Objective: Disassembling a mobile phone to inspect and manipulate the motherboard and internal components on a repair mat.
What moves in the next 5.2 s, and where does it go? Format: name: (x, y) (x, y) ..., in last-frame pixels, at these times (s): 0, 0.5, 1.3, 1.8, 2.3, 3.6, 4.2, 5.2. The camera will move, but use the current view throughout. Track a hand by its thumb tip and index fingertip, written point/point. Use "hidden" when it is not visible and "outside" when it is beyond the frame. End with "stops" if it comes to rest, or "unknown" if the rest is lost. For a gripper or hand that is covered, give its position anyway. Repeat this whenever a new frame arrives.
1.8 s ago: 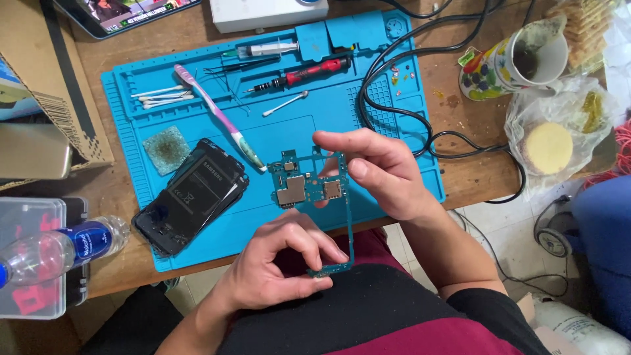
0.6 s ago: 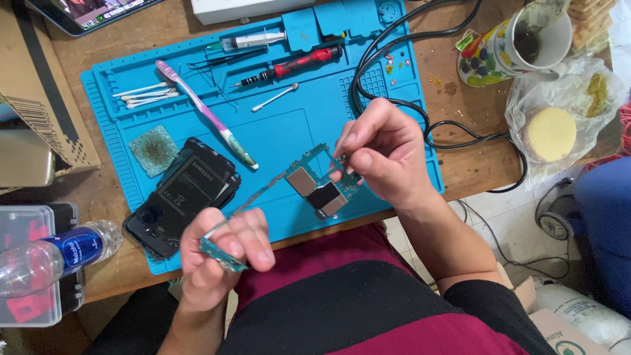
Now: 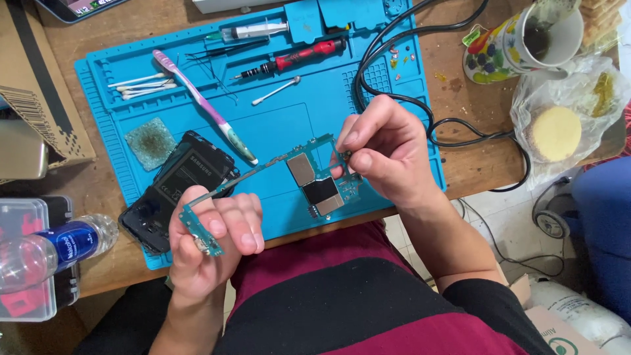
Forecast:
teal phone motherboard: (317, 181) (325, 185) (325, 188) (310, 177) (317, 171) (330, 193) (328, 191) (311, 201)
left hand: (190, 241)/(220, 233) (184, 220)/(221, 221) (180, 227)/(211, 223) (182, 204)/(201, 206) (190, 213)/(202, 218) (202, 212)/(207, 242) (199, 209)/(204, 234) (312, 236)/(290, 171)
right hand: (356, 162)/(355, 143) (365, 164)/(362, 148) (363, 167)/(360, 152) (367, 178)/(334, 149) (338, 208)/(348, 140) (340, 171)/(364, 185) (328, 168)/(357, 190) (316, 183)/(337, 200)

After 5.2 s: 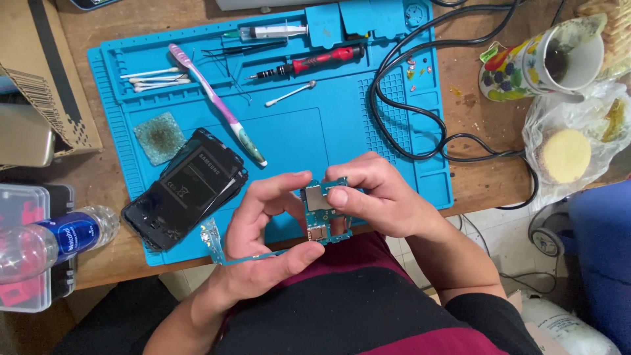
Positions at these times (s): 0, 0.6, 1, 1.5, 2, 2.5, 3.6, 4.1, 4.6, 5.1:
teal phone motherboard: (322, 212) (311, 209) (300, 206) (304, 183) (303, 185) (305, 188) (306, 183) (293, 188) (295, 189) (301, 163)
left hand: (321, 248)/(303, 179) (292, 222)/(300, 210) (265, 213)/(265, 184) (280, 227)/(242, 136) (293, 224)/(256, 148) (286, 207)/(269, 198) (275, 214)/(281, 221) (253, 212)/(265, 220) (253, 194)/(240, 175) (252, 244)/(215, 142)
right hand: (330, 195)/(348, 213) (324, 220)/(307, 201) (331, 232)/(312, 171) (327, 223)/(333, 150) (325, 221)/(326, 153) (342, 199)/(334, 154) (335, 167)/(329, 155) (333, 187)/(332, 172) (333, 195)/(345, 183) (329, 181)/(349, 175)

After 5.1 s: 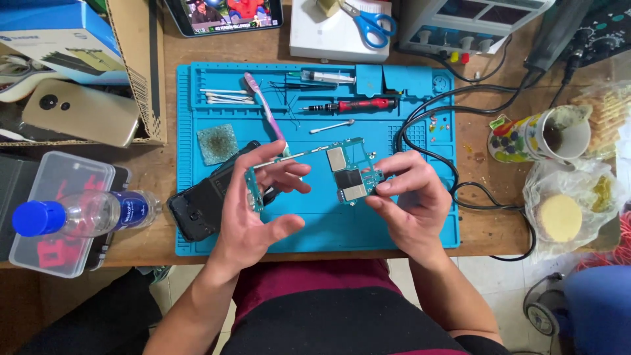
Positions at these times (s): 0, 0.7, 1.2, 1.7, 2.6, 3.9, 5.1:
teal phone motherboard: (348, 173) (326, 176) (316, 199) (312, 205) (360, 180) (395, 185) (396, 189)
clear plastic bottle with blue cap: (97, 213) (97, 213) (97, 213) (97, 213) (97, 213) (342, 182) (346, 171)
left hand: (305, 227)/(283, 146) (278, 180)/(291, 165) (268, 177)/(289, 164) (265, 176)/(286, 167) (64, 223)/outside (375, 200)/(361, 158) (370, 193)/(362, 131)
right hand: (366, 192)/(382, 190) (343, 199)/(362, 169) (320, 233)/(334, 181) (316, 241)/(325, 189) (361, 218)/(400, 167) (392, 226)/(429, 162) (397, 235)/(431, 163)

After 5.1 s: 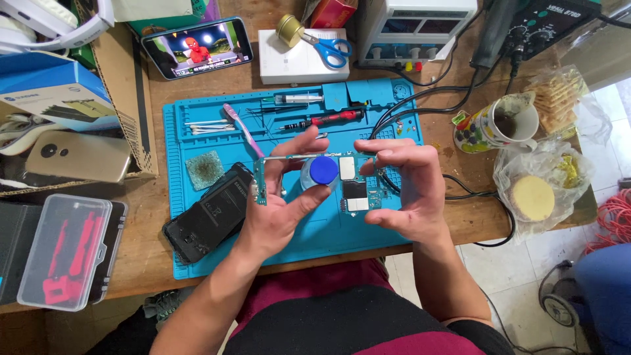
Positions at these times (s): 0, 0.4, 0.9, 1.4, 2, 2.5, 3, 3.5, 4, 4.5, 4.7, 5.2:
teal phone motherboard: (354, 183) (365, 175) (346, 177) (340, 174) (344, 182) (355, 155) (358, 142) (355, 165) (349, 179) stops
left hand: (332, 190)/(318, 137) (332, 190)/(324, 150) (326, 188)/(320, 149) (313, 182)/(309, 147) (317, 183)/(312, 146) (324, 190)/(321, 156) (331, 193)/(327, 160) (318, 186)/(317, 152) (321, 186)/(315, 143) (322, 187)/(325, 148) stops
right hand: (361, 224)/(380, 157) (384, 226)/(376, 157) (350, 209)/(358, 166) (333, 204)/(360, 156) (340, 213)/(352, 164) (379, 155)/(354, 155) (385, 140)/(368, 159) (374, 168)/(353, 150) (355, 211)/(361, 159) (350, 214)/(371, 155) (352, 224)/(379, 147) (386, 221)/(385, 145)

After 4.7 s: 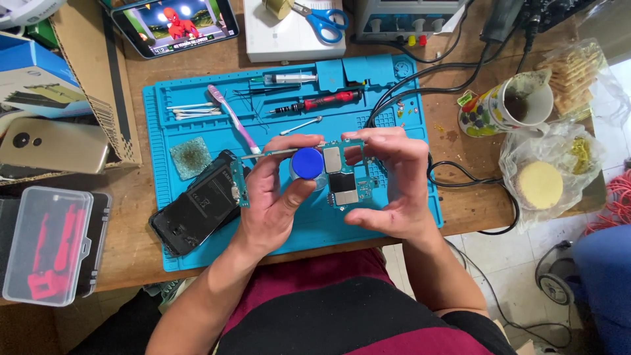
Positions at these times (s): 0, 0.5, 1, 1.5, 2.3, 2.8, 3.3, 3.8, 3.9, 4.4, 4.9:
teal phone motherboard: (342, 177) (341, 179) (346, 183) (345, 184) (347, 185) (346, 185) (347, 186) stops
left hand: (312, 183)/(315, 139) (312, 186)/(316, 144) (319, 188)/(324, 150) (315, 189)/(324, 151) (317, 190)/(326, 154) (318, 190)/(326, 153) (318, 188)/(324, 151) (319, 189)/(326, 154) (318, 189)/(325, 154) (323, 190)/(331, 156) (323, 189)/(329, 152)
right hand: (346, 224)/(376, 138) (383, 223)/(383, 135) (343, 232)/(375, 144) (334, 225)/(373, 151) (345, 237)/(377, 152) (335, 231)/(366, 156) (321, 224)/(361, 143) (323, 225)/(351, 140) (325, 228)/(351, 141) (346, 237)/(357, 145) (344, 235)/(352, 144)

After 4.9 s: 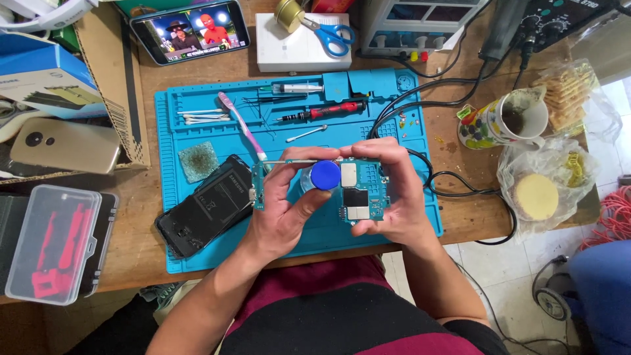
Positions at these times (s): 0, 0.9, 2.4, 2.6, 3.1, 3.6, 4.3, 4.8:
teal phone motherboard: (357, 191) (363, 189) (402, 181) (400, 181) (398, 182) (394, 182) (363, 190) (344, 196)
clear plastic bottle with blue cap: (318, 180) (319, 184) (309, 188) (305, 190) (309, 188) (311, 187) (317, 184) (317, 182)
left hand: (330, 192)/(336, 157) (340, 196)/(338, 151) (335, 212)/(300, 163) (330, 213)/(296, 166) (337, 210)/(295, 164) (336, 209)/(299, 161) (344, 202)/(325, 155) (338, 197)/(331, 151)
right hand: (349, 237)/(358, 150) (354, 239)/(364, 150) (387, 228)/(414, 142) (387, 226)/(412, 142) (384, 229)/(411, 142) (380, 233)/(405, 140) (351, 237)/(379, 146) (330, 245)/(353, 146)

